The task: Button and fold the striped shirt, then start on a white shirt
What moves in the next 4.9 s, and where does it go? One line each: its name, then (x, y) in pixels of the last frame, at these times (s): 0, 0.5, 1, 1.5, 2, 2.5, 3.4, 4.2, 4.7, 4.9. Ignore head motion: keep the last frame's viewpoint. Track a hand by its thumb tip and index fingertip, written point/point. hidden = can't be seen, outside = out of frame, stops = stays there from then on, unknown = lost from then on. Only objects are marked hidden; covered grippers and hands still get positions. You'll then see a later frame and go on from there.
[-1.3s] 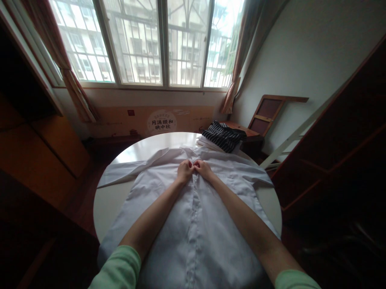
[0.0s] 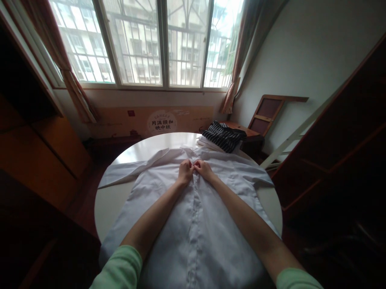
left hand: (192, 166)/(192, 168) (192, 166)/(191, 167) (193, 166)/(191, 167) (190, 166)/(191, 166) (179, 181)/(178, 182) (189, 178)/(191, 179) (190, 177)/(191, 179) (190, 179)/(191, 181) (189, 178)/(191, 177) (189, 178)/(191, 177)
right hand: (194, 167)/(194, 167) (194, 166)/(193, 166) (194, 166)/(195, 167) (195, 167)/(195, 165) (208, 181)/(208, 182) (189, 182)/(193, 180) (196, 180)/(197, 181) (194, 178)/(195, 180) stops

